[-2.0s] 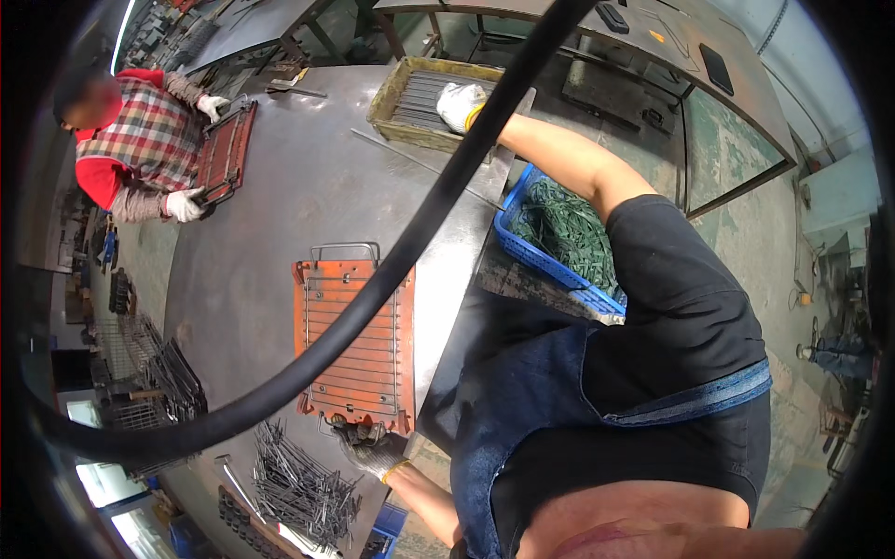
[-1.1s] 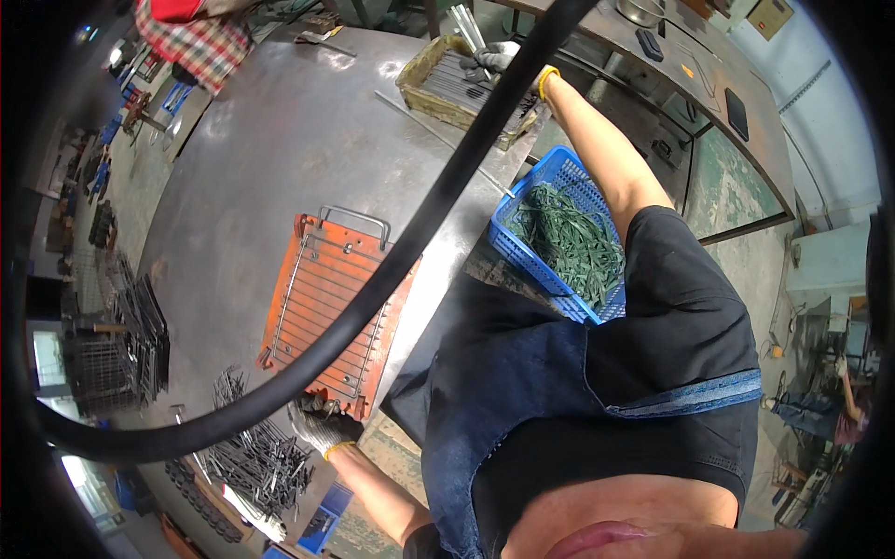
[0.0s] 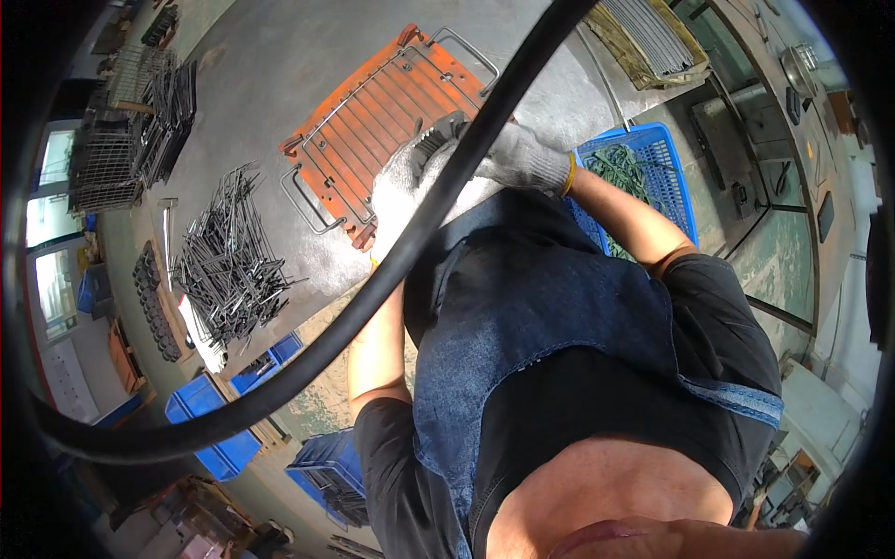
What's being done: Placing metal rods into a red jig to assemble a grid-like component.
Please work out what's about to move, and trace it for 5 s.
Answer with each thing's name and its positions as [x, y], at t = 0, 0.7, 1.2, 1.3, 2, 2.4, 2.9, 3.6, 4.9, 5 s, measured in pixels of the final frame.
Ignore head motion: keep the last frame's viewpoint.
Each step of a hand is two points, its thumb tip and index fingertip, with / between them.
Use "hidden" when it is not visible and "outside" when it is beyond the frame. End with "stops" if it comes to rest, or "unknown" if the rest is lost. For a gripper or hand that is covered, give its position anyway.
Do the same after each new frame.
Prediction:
bundle of straight metal rods: [454, 134] [445, 147] [435, 161] [435, 161] [417, 133] [417, 112] [415, 107] [433, 124] [386, 153] [387, 150]
left hand: [449, 151]/[447, 138] [448, 158]/[446, 143] [455, 162]/[445, 138] [454, 164]/[446, 142] [440, 117]/[446, 119] [417, 93]/[437, 94] [435, 101]/[402, 117] [450, 101]/[446, 70] [374, 165]/[369, 135] [377, 142]/[362, 112]
right hand: [462, 172]/[452, 157] [463, 173]/[454, 157] [468, 176]/[458, 158] [467, 178]/[455, 160] [466, 189]/[454, 178] [444, 132]/[425, 139] [438, 121]/[423, 134] [484, 82]/[483, 61] [492, 76]/[489, 66] [491, 76]/[487, 66]

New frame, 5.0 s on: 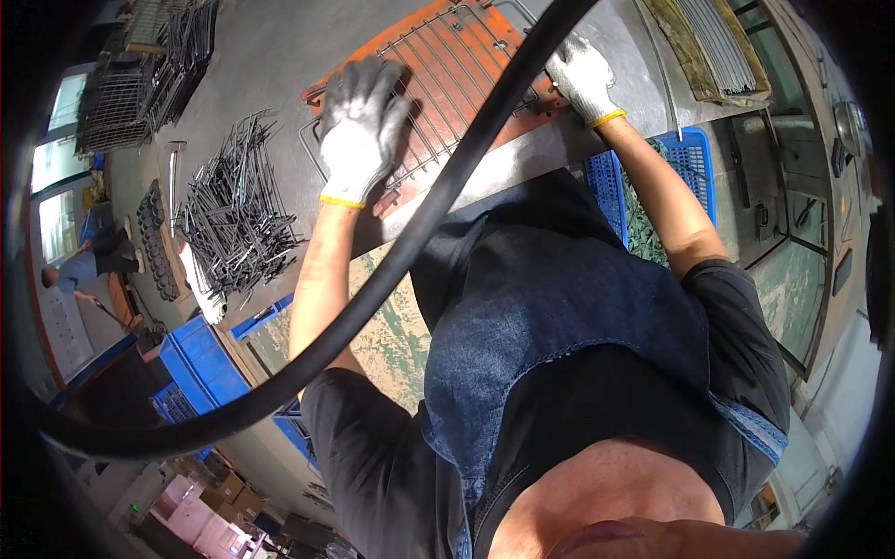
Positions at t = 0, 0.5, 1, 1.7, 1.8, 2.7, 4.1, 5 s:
bundle of straight metal rods: [417, 109] [419, 108] [423, 108] [436, 101] [427, 106] stops
bent metal rod: hidden hidden hidden hidden hidden hidden [205, 215] [435, 62]
left hand: [411, 103]/[398, 68] [395, 128]/[391, 92] [395, 138]/[385, 100] [416, 126]/[411, 98] [391, 117]/[383, 91] [214, 225]/[214, 227] [207, 197]/[204, 215] [460, 77]/[477, 69]
right hand: [544, 50]/[540, 38] [544, 43]/[543, 34] [545, 43]/[544, 38] [560, 55]/[553, 41] [560, 46]/[558, 38] [563, 44]/[565, 39] [556, 42]/[556, 37] [545, 117]/[524, 112]

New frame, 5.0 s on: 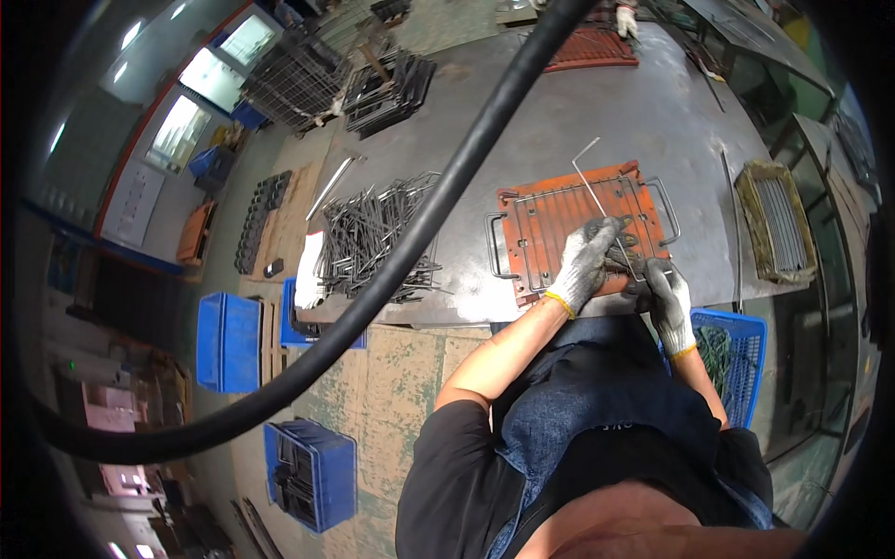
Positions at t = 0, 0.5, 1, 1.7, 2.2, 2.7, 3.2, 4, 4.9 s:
bent metal rod: [598, 204] [607, 216] [637, 226] [636, 228] hidden hidden hidden hidden hidden
bent metal rod: hidden hidden hidden hidden hidden [386, 222] [421, 212] [523, 241] [521, 248]
left hand: [611, 220]/[621, 219] [619, 241]/[623, 248] [640, 225]/[621, 209] [643, 229]/[632, 203] [474, 179]/[461, 177] [393, 214]/[382, 224] [393, 189]/[409, 185] [546, 229]/[531, 232] [538, 242]/[535, 225]
right hand: [653, 266]/[640, 261] [644, 291]/[640, 285] [649, 267]/[644, 262] [643, 269]/[667, 246] [665, 261]/[670, 245] [666, 259]/[667, 243] [723, 253]/[728, 232] [560, 306]/[549, 279] [532, 311]/[542, 294]

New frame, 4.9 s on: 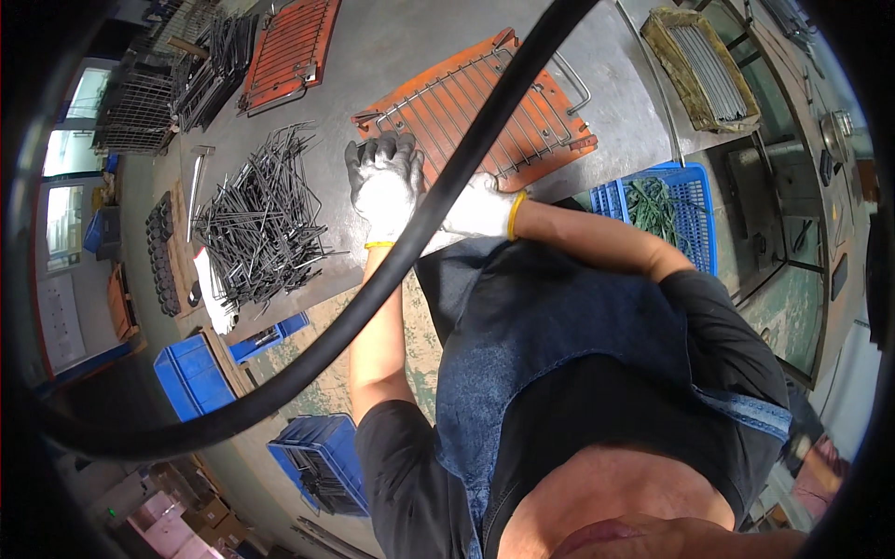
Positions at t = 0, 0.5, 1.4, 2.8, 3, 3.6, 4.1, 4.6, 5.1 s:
red jig with metal handles: [473, 126] [473, 126] [465, 138] outside stops
red jig with metal handles: [288, 53] [288, 53] [288, 53] [300, 30] [305, 32] [391, 44] [425, 50] [455, 126] [460, 138]
left hand: [418, 156]/[408, 138] [409, 163]/[400, 146] [365, 164]/[355, 158] [273, 89]/[282, 80] [298, 85]/[311, 71] [381, 117]/[405, 115] [428, 113]/[450, 111] [380, 209]/[395, 204] [364, 206]/[378, 199]
right hand: [441, 235]/[446, 212] [424, 190]/[413, 178] [444, 95]/[430, 78] [612, 132]/[606, 113] [604, 132]/[597, 109] [607, 131]/[598, 109] [601, 126]/[595, 108] [625, 98]/[616, 89] [686, 75]/[691, 72]

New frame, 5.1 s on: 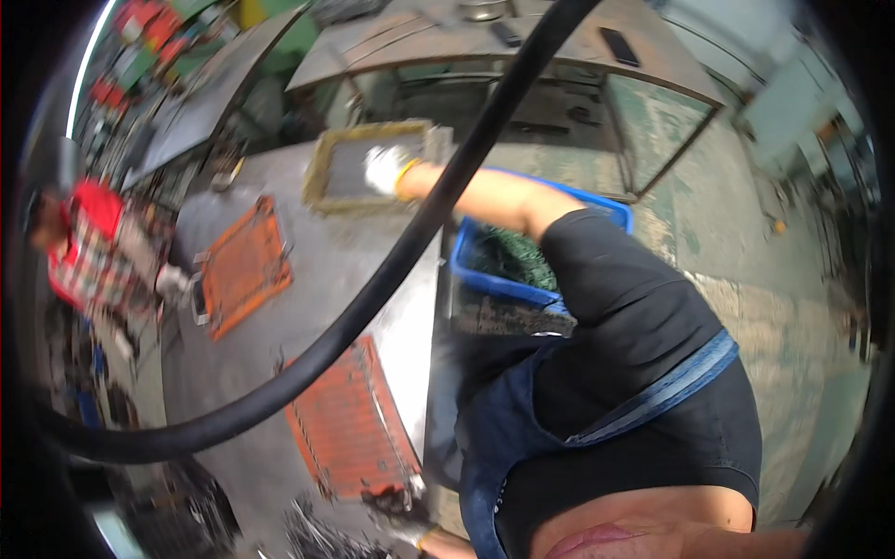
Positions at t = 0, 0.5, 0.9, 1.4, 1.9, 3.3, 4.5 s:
bundle of straight metal rods: hidden hidden [368, 169] [353, 176] [354, 156] [370, 402] [375, 428]
left hand: [367, 504]/[369, 492] [355, 463]/[356, 448] [350, 461]/[351, 445] [355, 498]/[354, 482] [338, 508]/[341, 497] [359, 441]/[336, 432] [379, 418]/[369, 412]
right hand: [377, 181]/[376, 172] [366, 181]/[366, 171] [369, 178]/[368, 167] [363, 172]/[365, 169] [372, 170]/[375, 174] [401, 405]/[395, 399] [399, 417]/[380, 408]

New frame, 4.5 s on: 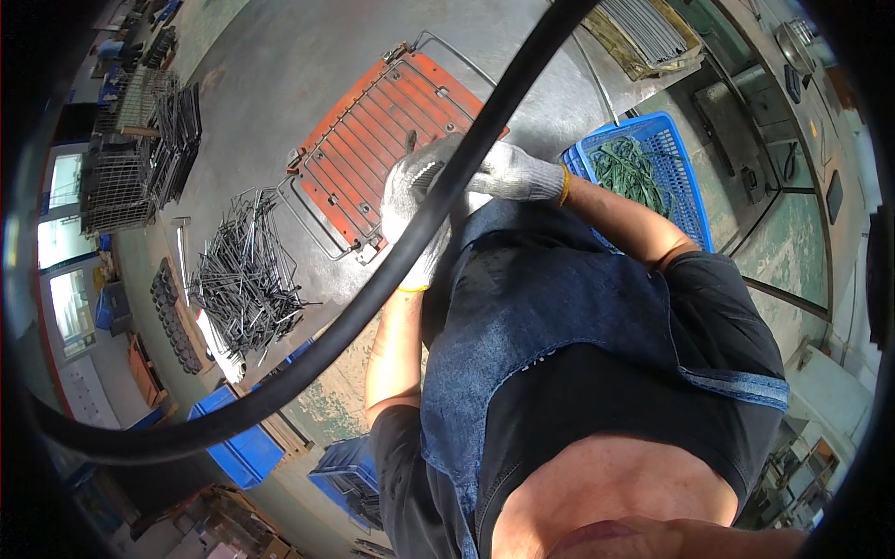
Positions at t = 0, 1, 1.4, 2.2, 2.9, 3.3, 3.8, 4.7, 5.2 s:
bundle of straight metal rods: [431, 176] [407, 154] [415, 119] [419, 121] [424, 139] [416, 150] [403, 153] [389, 160] [394, 153]
left hand: [454, 169]/[449, 156] [424, 150]/[434, 145] [398, 112]/[418, 111] [431, 103]/[404, 81] [429, 128]/[416, 91] [417, 133]/[405, 99] [415, 138]/[404, 101] [384, 174]/[375, 137] [403, 159]/[388, 123]
right hand: [458, 188]/[448, 165] [455, 197]/[445, 192] [438, 164]/[418, 165] [430, 166]/[421, 160] [493, 97]/[491, 88] [491, 99]/[487, 87] [492, 104]/[492, 97] [493, 110]/[483, 82] [499, 105]/[486, 80]

